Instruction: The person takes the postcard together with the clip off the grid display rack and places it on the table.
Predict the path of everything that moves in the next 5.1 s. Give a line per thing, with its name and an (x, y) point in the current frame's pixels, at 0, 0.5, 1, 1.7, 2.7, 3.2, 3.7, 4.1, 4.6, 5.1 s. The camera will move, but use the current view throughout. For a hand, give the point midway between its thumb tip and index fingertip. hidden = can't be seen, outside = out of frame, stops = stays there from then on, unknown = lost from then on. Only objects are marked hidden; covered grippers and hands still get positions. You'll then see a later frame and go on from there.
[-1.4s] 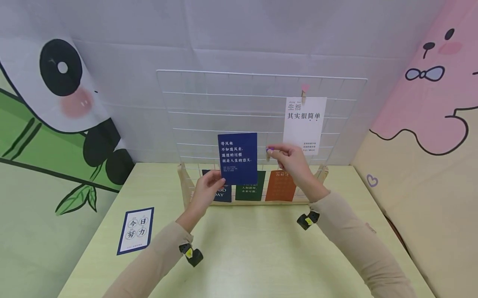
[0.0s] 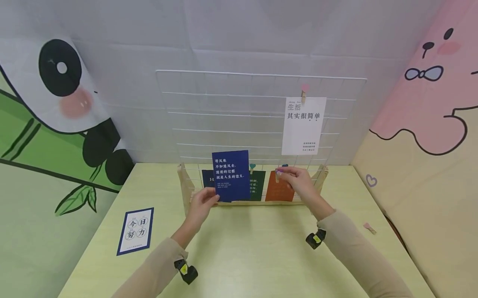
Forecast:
navy postcard with white Chinese text: (232, 176) (227, 181) (220, 190) (205, 200) (187, 215) (178, 224) (168, 230) stops
purple heart wooden clip: (278, 175) (287, 183) (297, 188) (310, 196) (330, 205) (339, 212) (348, 219) (351, 222) (356, 225) (356, 226)
left hand: (213, 194) (209, 199) (201, 207) (188, 218) (170, 232) (159, 242) (149, 249) stops
right hand: (270, 171) (279, 178) (289, 184) (301, 193) (322, 201) (331, 207) (339, 215) (342, 219) (347, 224) (349, 225)

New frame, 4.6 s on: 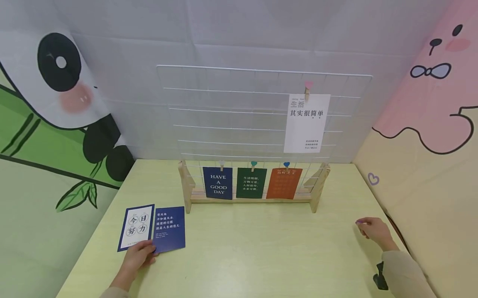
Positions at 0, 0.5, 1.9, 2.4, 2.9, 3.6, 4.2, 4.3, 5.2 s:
left hand: (148, 244) (148, 243) (145, 226) (155, 207) (163, 200) (176, 196) (192, 192) (194, 192) (214, 190)
right hand: (349, 223) (351, 224) (348, 215) (341, 200) (335, 191) (326, 183) (322, 178) (322, 178) (315, 168)

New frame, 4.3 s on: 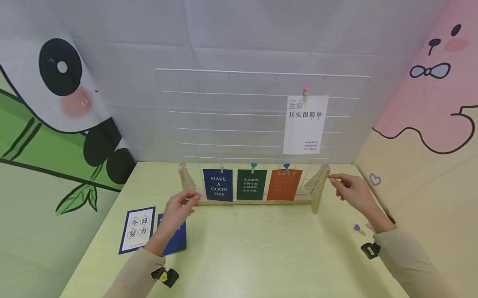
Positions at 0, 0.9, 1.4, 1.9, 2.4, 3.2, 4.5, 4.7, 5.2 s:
left hand: (194, 194) (213, 192) (225, 187) (231, 183) (240, 179) (256, 168) (272, 155) (275, 155) (279, 152)
right hand: (321, 179) (315, 169) (314, 161) (314, 152) (310, 141) (310, 120) (304, 86) (301, 84) (298, 83)

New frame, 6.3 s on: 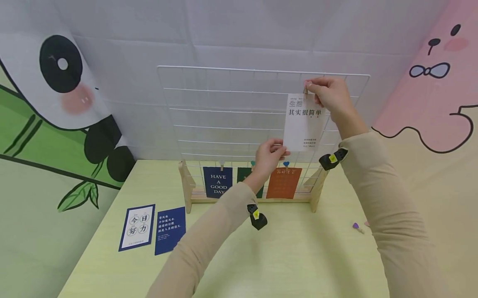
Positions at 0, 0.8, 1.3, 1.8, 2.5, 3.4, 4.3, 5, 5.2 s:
white postcard with black Chinese text: (305, 123) (303, 123) (299, 129) (289, 134) (276, 140) (258, 151) (243, 170) (234, 187) (232, 190)
pink heart wooden clip: (305, 89) (306, 87) (308, 88) (307, 93) (307, 108) (312, 132) (315, 156) (319, 174) (321, 178)
left hand: (278, 145) (277, 146) (273, 150) (264, 155) (252, 161) (237, 172) (223, 190) (215, 207) (213, 210)
right hand: (298, 84) (300, 80) (301, 81) (298, 90) (298, 103) (304, 129) (307, 152) (311, 170) (311, 175)

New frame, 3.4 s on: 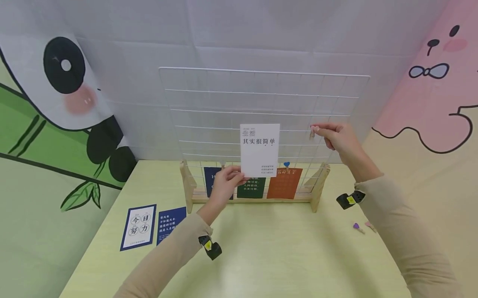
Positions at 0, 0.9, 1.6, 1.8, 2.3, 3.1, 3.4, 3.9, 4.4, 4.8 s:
white postcard with black Chinese text: (259, 151) (245, 170) (235, 186) (233, 190) (225, 200) (215, 215) (211, 219) (208, 223) (207, 226) (206, 228)
pink heart wooden clip: (312, 132) (315, 156) (320, 174) (321, 178) (324, 186) (333, 197) (337, 203) (341, 212) (344, 221) (344, 225)
left hand: (238, 171) (224, 190) (216, 207) (214, 210) (207, 219) (197, 234) (193, 238) (190, 241) (188, 244) (186, 244)
right hand: (305, 129) (308, 152) (312, 170) (311, 175) (315, 182) (324, 192) (329, 197) (331, 207) (334, 218) (335, 224)

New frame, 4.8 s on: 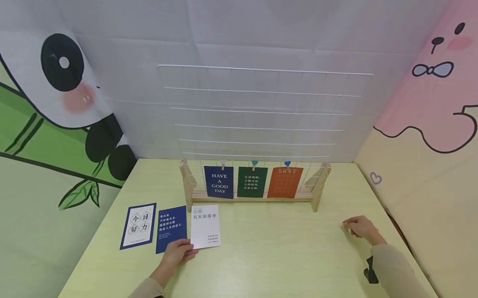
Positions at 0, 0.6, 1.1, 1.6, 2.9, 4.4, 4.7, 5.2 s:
left hand: (186, 243) (186, 242) (185, 242) (182, 236) (194, 208) (203, 200) (206, 200) (206, 196)
right hand: (336, 224) (336, 225) (338, 222) (335, 212) (306, 196) (278, 190) (272, 189) (266, 184)

